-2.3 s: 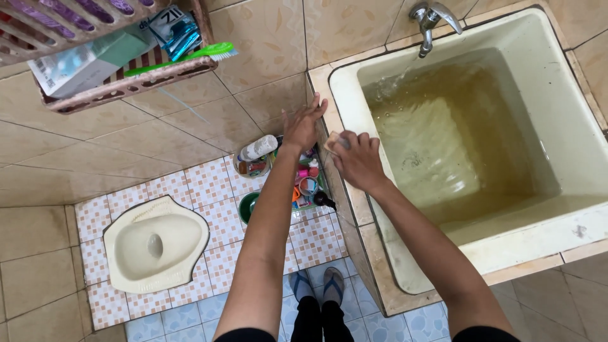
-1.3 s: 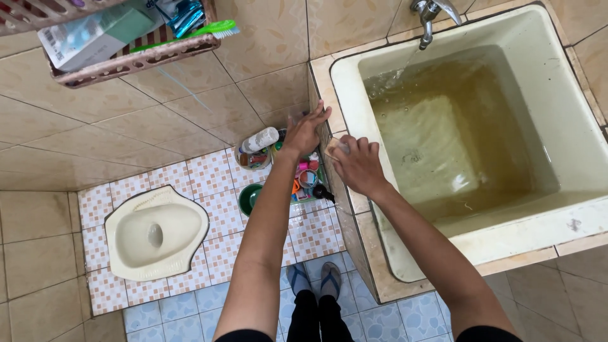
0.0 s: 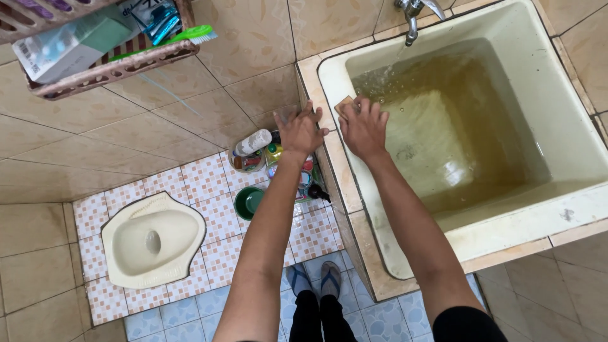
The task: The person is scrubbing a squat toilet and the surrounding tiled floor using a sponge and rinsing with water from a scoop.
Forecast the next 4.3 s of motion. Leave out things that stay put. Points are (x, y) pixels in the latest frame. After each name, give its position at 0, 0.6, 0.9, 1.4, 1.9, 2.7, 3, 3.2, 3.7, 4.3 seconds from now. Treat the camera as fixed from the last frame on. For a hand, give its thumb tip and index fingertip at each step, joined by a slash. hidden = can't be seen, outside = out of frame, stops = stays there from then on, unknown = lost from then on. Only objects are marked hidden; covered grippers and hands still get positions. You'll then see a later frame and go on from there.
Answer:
small tan sponge: (345, 106) (348, 120) (348, 100) (346, 99) (347, 97) (349, 125) (342, 117) (347, 116) (343, 113) (327, 132)
left hand: (326, 130)/(321, 110) (328, 130)/(321, 109) (328, 130)/(321, 108) (326, 131)/(322, 108) (327, 130)/(322, 108) (326, 130)/(322, 107) (326, 129)/(324, 106) (327, 130)/(324, 107) (311, 134)/(324, 108) (308, 137)/(322, 107)
right hand: (341, 118)/(347, 115) (343, 135)/(349, 127) (344, 115)/(347, 106) (341, 113)/(344, 107) (341, 111)/(346, 106) (345, 143)/(347, 131) (338, 134)/(341, 126) (343, 133)/(345, 125) (339, 129)/(344, 122) (323, 148)/(329, 145)

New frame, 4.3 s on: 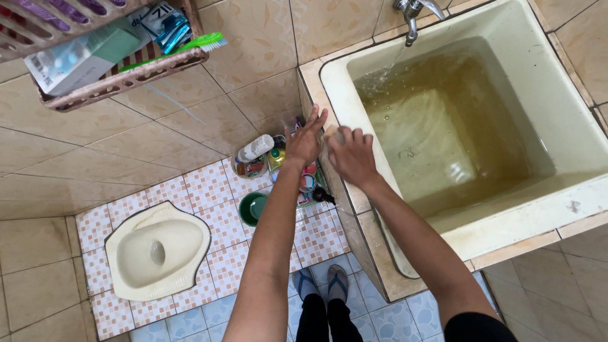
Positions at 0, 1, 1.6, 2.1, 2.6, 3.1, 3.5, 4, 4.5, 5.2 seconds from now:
small tan sponge: (333, 135) (341, 157) (344, 169) (346, 157) (348, 145) (351, 134) (357, 145) (359, 133) (361, 137) (361, 159)
left hand: (313, 141)/(327, 110) (309, 151)/(329, 126) (311, 149)/(330, 130) (312, 150)/(331, 130) (313, 149)/(331, 129) (330, 150)/(332, 129) (337, 153)/(331, 127) (342, 161)/(335, 133) (352, 184)/(340, 146) (353, 182)/(342, 144)
right hand: (329, 151)/(334, 148) (341, 173)/(345, 169) (346, 186)/(346, 176) (348, 173)/(349, 166) (351, 159)/(356, 155) (351, 150)/(358, 145) (358, 163)/(363, 157) (358, 148)/(361, 138) (360, 150)/(363, 142) (360, 173)/(365, 167)

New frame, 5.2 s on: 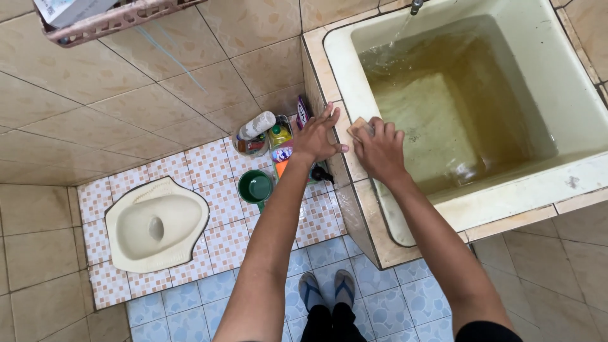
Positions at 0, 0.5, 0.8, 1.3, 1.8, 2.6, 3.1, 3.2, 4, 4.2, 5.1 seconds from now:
small tan sponge: (358, 127) (361, 121) (358, 86) (356, 88) (354, 91) (357, 79) (353, 78) (349, 82) (345, 117) (340, 123) (338, 114)
left hand: (349, 148)/(340, 110) (350, 147)/(339, 108) (351, 146)/(340, 108) (353, 146)/(341, 108) (352, 145)/(339, 106) (352, 145)/(339, 105) (353, 145)/(339, 105) (352, 146)/(338, 106) (338, 159)/(331, 121) (326, 157)/(324, 117) (316, 161)/(321, 132)
right hand: (356, 141)/(362, 136) (360, 137)/(366, 131) (353, 99)/(359, 94) (352, 103)/(358, 96) (351, 106)/(357, 102) (354, 93)/(361, 89) (350, 92)/(355, 85) (346, 97)/(351, 92) (342, 131)/(349, 127) (338, 137)/(346, 132) (334, 128)/(338, 123)

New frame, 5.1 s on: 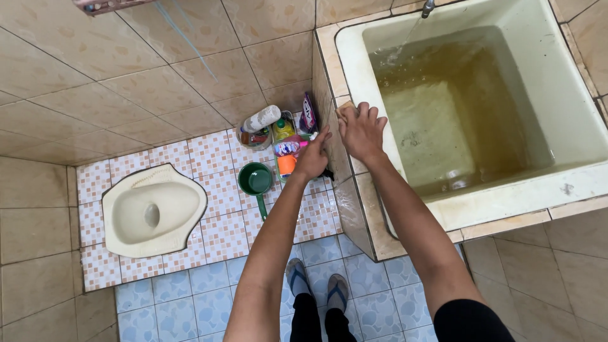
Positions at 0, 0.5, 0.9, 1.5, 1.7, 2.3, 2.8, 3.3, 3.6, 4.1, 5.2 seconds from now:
small tan sponge: (347, 109) (348, 117) (348, 149) (350, 129) (346, 128) (348, 148) (371, 153) (369, 157) (374, 124) (369, 120) (372, 149)
left hand: (321, 154)/(328, 125) (321, 152)/(329, 124) (322, 152)/(328, 126) (325, 156)/(332, 126) (325, 156)/(330, 123) (326, 157)/(333, 126) (369, 181)/(352, 131) (372, 187)/(353, 128) stops
right hand: (342, 122)/(346, 118) (342, 128)/(347, 124) (346, 159)/(351, 154) (345, 142)/(352, 139) (343, 142)/(348, 140) (346, 161)/(352, 157) (369, 168)/(375, 161) (366, 174)/(374, 168) (368, 138)/(374, 134) (365, 136)/(369, 129) (369, 164)/(378, 158)

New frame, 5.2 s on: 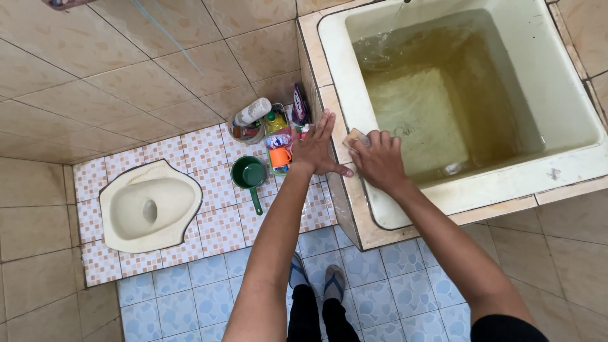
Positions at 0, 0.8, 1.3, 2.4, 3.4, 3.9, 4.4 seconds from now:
small tan sponge: (354, 139) (346, 116) (347, 126) (346, 144) (345, 162) (344, 159) (344, 157)
left hand: (355, 177)/(333, 115) (355, 176)/(333, 115) (354, 175)/(333, 115) (350, 179)/(326, 119) (345, 202)/(340, 139) (341, 206)/(337, 139) (335, 205)/(335, 145)
right hand: (352, 154)/(361, 148) (340, 132)/(349, 124) (346, 142)/(350, 135) (344, 158)/(353, 152) (342, 179)/(351, 173) (338, 173)/(347, 169) (338, 171)/(344, 165)

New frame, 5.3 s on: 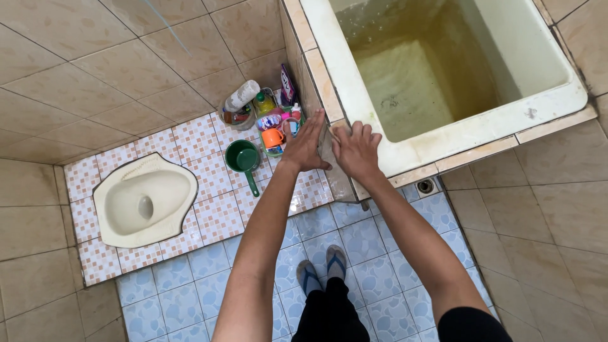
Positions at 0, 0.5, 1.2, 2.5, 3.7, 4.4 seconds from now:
small tan sponge: (339, 127) (343, 139) (355, 111) (372, 121) (359, 128) (367, 111)
left hand: (331, 169)/(323, 109) (338, 176)/(328, 115) (358, 165)/(337, 115) (357, 164)/(336, 107) stops
right hand: (333, 142)/(340, 134) (338, 153)/(343, 146) (349, 126)/(353, 119) (365, 132)/(371, 127) (353, 142)/(359, 135) (359, 123)/(366, 114)

